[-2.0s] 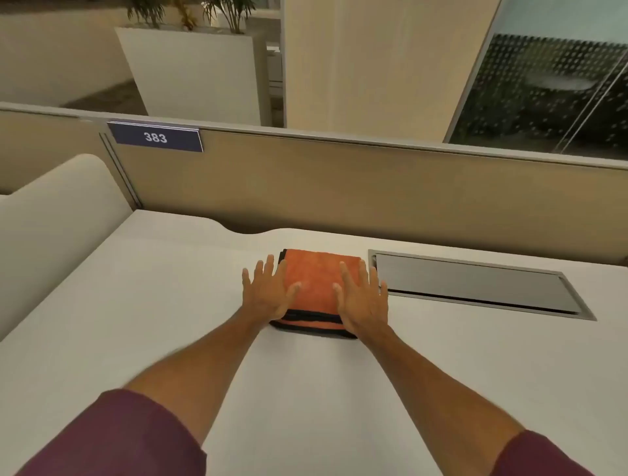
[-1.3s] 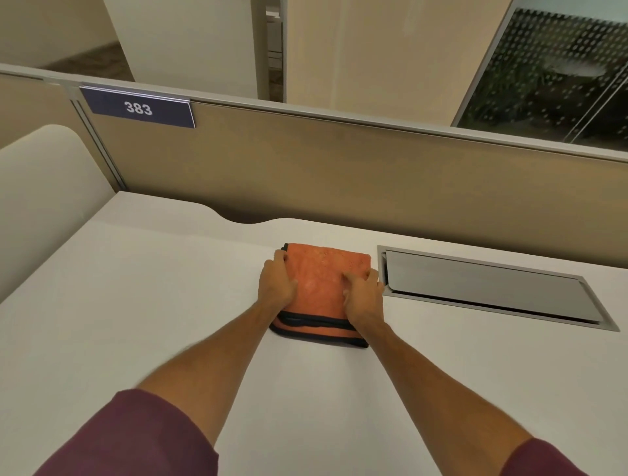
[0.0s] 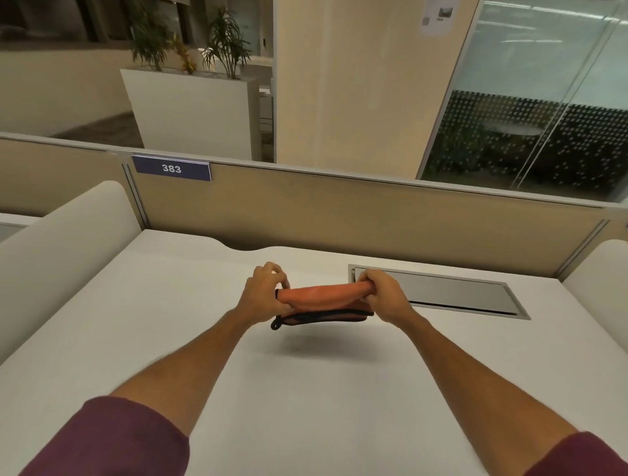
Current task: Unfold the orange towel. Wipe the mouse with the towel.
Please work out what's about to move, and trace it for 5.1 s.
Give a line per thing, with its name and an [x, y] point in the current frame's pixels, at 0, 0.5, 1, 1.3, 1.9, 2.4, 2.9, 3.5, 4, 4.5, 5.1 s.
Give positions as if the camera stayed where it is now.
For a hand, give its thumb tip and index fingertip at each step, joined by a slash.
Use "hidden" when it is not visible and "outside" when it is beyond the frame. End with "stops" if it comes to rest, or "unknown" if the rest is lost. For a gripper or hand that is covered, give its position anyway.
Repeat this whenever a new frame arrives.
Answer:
orange towel with black trim: [324, 302] [359, 338] [486, 324] [541, 347] [565, 459] [552, 471] [535, 450] [532, 450] [546, 461] [541, 461] outside
left hand: [289, 309]/[286, 292] [378, 318]/[378, 295] [475, 287]/[472, 272] [526, 302]/[542, 309] outside/[480, 394] outside/[478, 392] outside/[479, 394] outside/[481, 394] outside/[477, 396] outside/[480, 398] outside/[472, 397]
right hand: [371, 299]/[359, 289] [395, 302]/[379, 288] [482, 294]/[483, 254] [523, 315]/[532, 277] [534, 426]/[533, 383] [520, 436]/[511, 392] [504, 414]/[493, 382] [501, 414]/[486, 386] [509, 425]/[495, 393] [513, 425]/[495, 394] [542, 445]/[520, 407]

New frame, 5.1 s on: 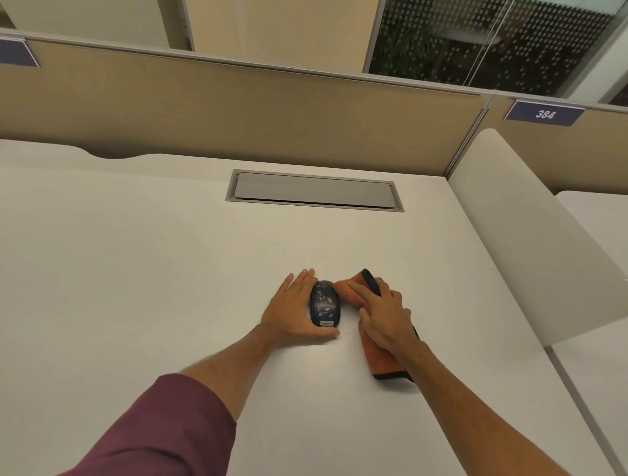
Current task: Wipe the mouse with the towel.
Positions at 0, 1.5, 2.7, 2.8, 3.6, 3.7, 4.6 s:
orange towel with black trim: [375, 331] [382, 333] [377, 337] [378, 337] [373, 322] [376, 323] [377, 317]
right hand: [362, 303]/[352, 276] [368, 330]/[350, 299] [365, 344]/[339, 316] [366, 344]/[340, 316] [349, 318]/[341, 285] [357, 315]/[349, 283] [357, 316]/[342, 283]

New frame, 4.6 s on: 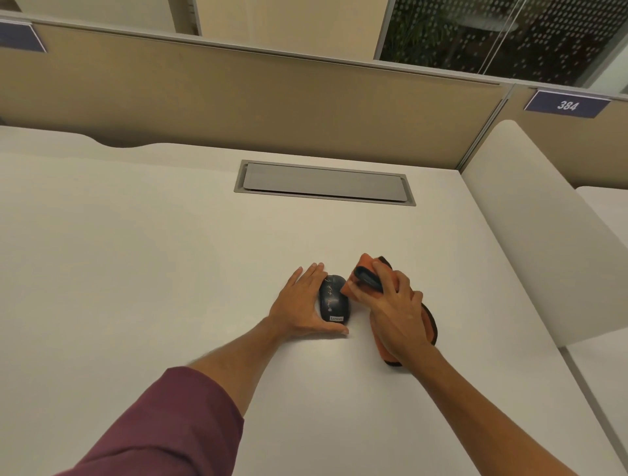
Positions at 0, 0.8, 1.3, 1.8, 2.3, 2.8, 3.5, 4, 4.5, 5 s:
orange towel with black trim: [388, 313] [383, 271] [381, 300] [370, 308] [367, 310] [366, 309] [361, 300] [367, 311] [379, 326] [390, 342]
right hand: [367, 311]/[353, 278] [354, 290]/[337, 266] [361, 285]/[341, 274] [348, 282]/[340, 273] [342, 285]/[345, 273] [346, 286]/[339, 277] [341, 273]/[341, 261] [348, 289]/[339, 278] [369, 312]/[346, 289] [382, 334]/[354, 316]

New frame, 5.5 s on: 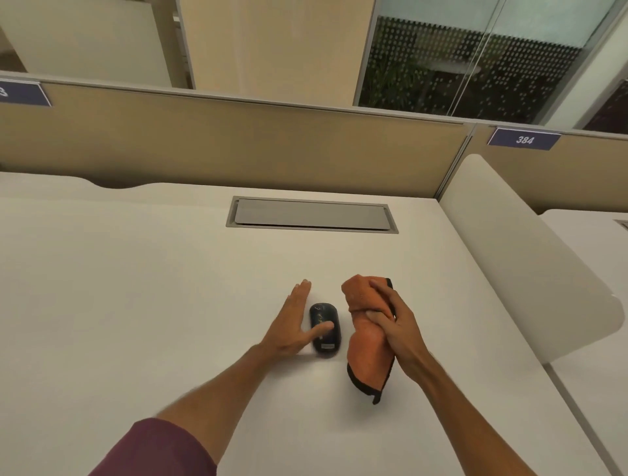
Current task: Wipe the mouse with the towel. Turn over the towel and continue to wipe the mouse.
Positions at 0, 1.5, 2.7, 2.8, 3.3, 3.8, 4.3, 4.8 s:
orange towel with black trim: [370, 334] [277, 272] [291, 336] [290, 344] [298, 347] [301, 346] [294, 336] [291, 334]
left hand: [333, 324]/[311, 284] [255, 225]/[277, 216] [301, 304]/[289, 277] [299, 307]/[286, 284] [307, 309]/[300, 284] [324, 307]/[314, 292] [320, 293]/[311, 289] [315, 290]/[310, 286]
right hand: [368, 308]/[370, 282] [268, 241]/[267, 227] [320, 342]/[330, 294] [320, 349]/[330, 298] [320, 353]/[328, 298] stops

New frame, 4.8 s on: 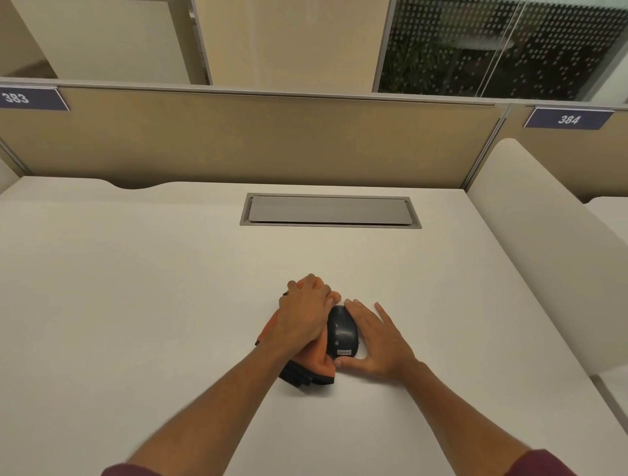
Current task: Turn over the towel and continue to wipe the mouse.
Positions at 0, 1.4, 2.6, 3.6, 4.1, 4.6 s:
orange towel with black trim: [306, 339] [297, 345] [301, 374] [296, 383] [303, 370] [303, 363]
left hand: [331, 293]/[326, 288] [326, 302]/[329, 291] [324, 348]/[346, 325] [317, 369]/[347, 350] [338, 350]/[353, 328] [335, 329]/[343, 307]

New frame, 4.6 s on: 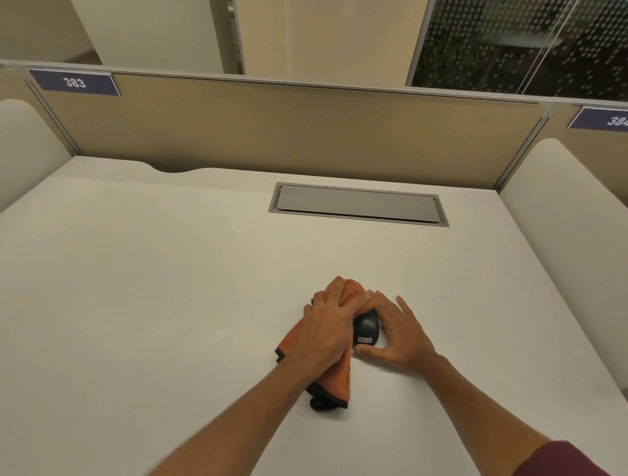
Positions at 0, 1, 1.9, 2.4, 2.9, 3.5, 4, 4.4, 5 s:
orange towel with black trim: [324, 345] [332, 337] [322, 324] [315, 314] [307, 310] [307, 317] [343, 342] [339, 337] [342, 348]
left hand: [358, 316]/[367, 295] [355, 296]/[354, 289] [354, 298]/[355, 282] [343, 303]/[357, 281] [333, 298]/[348, 280] [340, 288]/[348, 282] [359, 299]/[360, 287] [348, 287]/[350, 279] [369, 312]/[371, 297]

